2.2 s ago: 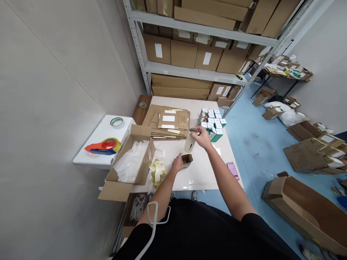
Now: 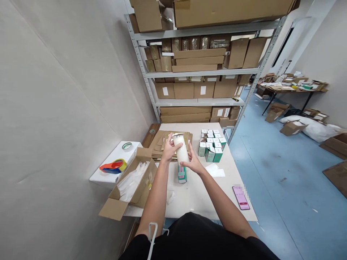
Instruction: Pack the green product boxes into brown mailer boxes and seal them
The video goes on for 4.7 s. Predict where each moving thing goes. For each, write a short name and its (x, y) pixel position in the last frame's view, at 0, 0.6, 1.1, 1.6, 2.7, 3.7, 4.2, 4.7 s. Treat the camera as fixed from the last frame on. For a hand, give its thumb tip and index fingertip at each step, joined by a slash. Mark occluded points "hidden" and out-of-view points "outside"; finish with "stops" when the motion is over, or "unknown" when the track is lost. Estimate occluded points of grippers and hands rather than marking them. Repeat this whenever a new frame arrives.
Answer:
cream bottle with metal lid: (181, 149) (180, 150) (178, 150) (184, 162) (192, 158) (185, 178) (182, 177) (177, 172)
green product box: (182, 174) (182, 174) (182, 174) (182, 174) (184, 175) (184, 181) (182, 178) (177, 173)
left hand: (183, 143)/(172, 132) (181, 145)/(170, 134) (181, 149)/(170, 137) (184, 161)/(181, 150) (184, 175)/(185, 166) (182, 185)/(183, 177) (181, 182)/(180, 174) (176, 177)/(173, 166)
right hand: (180, 163)/(190, 142) (178, 163)/(188, 144) (180, 153)/(186, 140) (184, 155)/(186, 150) (196, 156)/(200, 153) (185, 180)/(189, 173) (182, 178)/(184, 174) (178, 174)/(180, 166)

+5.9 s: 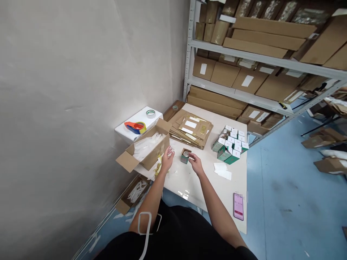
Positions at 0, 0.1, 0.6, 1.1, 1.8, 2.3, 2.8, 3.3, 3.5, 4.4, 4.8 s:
orange and blue tape dispenser: (136, 128) (136, 128) (136, 128) (137, 125) (193, 147) (218, 181) (217, 193) stops
left hand: (174, 151)/(171, 146) (168, 148)/(166, 144) (125, 138)/(127, 135) (108, 138)/(111, 136) (163, 133)/(163, 131) (199, 151)/(196, 149) (197, 150)/(195, 147) (187, 130)/(185, 127) (188, 126)/(186, 123) (182, 127)/(182, 126) (186, 127)/(185, 126)
right hand: (188, 159)/(187, 154) (182, 155)/(181, 151) (140, 136)/(140, 131) (138, 131)/(138, 129) (191, 154)/(191, 152) (216, 185)/(215, 185) (214, 179)/(215, 174) (197, 146)/(198, 138) (195, 139)/(195, 132) (194, 139)/(195, 135) (206, 136)/(209, 135)

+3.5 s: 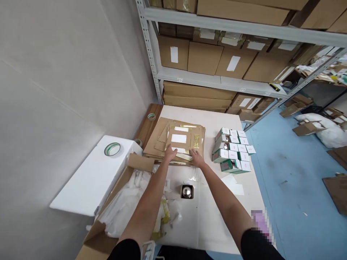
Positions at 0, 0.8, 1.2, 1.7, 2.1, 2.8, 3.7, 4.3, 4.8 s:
brown mailer box: (184, 139) (186, 141) (194, 149) (224, 189) (212, 204) (208, 220) stops
left hand: (179, 147)/(174, 142) (171, 148)/(171, 146) (179, 159)/(177, 156) (204, 194)/(199, 182) (192, 211)/(187, 205) (195, 229)/(190, 217) (199, 242)/(197, 238) (192, 224)/(182, 210) (195, 219)/(188, 208)
right hand: (192, 159)/(189, 149) (191, 158)/(190, 151) (207, 153)/(209, 149) (252, 202)/(249, 190) (242, 211)/(237, 199) (226, 215)/(224, 200) (223, 208)/(223, 211) (225, 226)/(226, 208) (223, 230)/(223, 211)

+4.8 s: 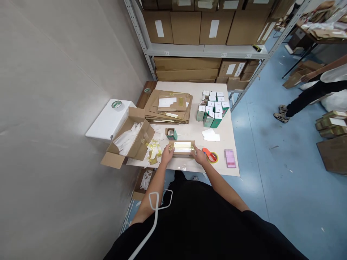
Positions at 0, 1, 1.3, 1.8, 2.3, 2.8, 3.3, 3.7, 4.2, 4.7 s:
orange and blue tape dispenser: (210, 155) (212, 156) (224, 152) (218, 146) (218, 149) (204, 148) (205, 149) (203, 149) (201, 149) hidden
brown mailer box: (182, 149) (180, 148) (186, 148) (197, 147) (191, 150) (196, 149) stops
left hand: (173, 148)/(170, 144) (173, 144)/(170, 143) (178, 145)/(175, 143) (191, 142)/(188, 140) (181, 145)/(180, 144) (190, 144)/(187, 142) (201, 152)/(201, 144) (199, 139)/(200, 141) (197, 142)/(196, 138) (191, 135)/(191, 136)
right hand: (191, 153)/(193, 144) (208, 158)/(210, 156) (222, 157)/(222, 153) (215, 151)/(215, 148) (214, 154)/(214, 152) (202, 153)/(203, 153) (203, 154)/(202, 152) (201, 155)/(201, 153) (200, 155)/(199, 152) unknown

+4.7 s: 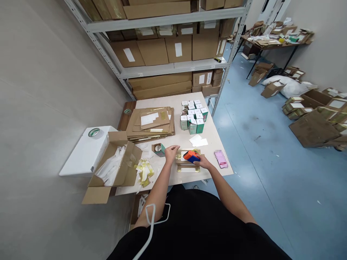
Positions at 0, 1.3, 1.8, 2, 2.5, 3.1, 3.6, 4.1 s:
orange and blue tape dispenser: hidden (193, 154) (191, 155) (190, 155) (190, 155) (191, 154) (192, 154) (209, 154)
left hand: (179, 146)/(179, 147) (175, 151)/(177, 152) (175, 153)/(176, 156) (175, 154)/(176, 155) (177, 154)/(177, 156) (175, 155)/(176, 155) (180, 152)/(178, 151) (180, 152)/(178, 151)

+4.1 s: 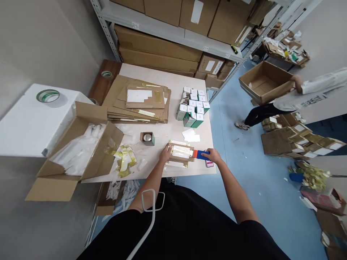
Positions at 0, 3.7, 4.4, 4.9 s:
left hand: (171, 146)/(168, 143) (161, 152)/(158, 146) (168, 163)/(167, 151) (170, 167)/(167, 164)
right hand: (202, 154)/(207, 155) (191, 154)/(194, 151) (177, 162)/(180, 151) (182, 165)/(183, 165)

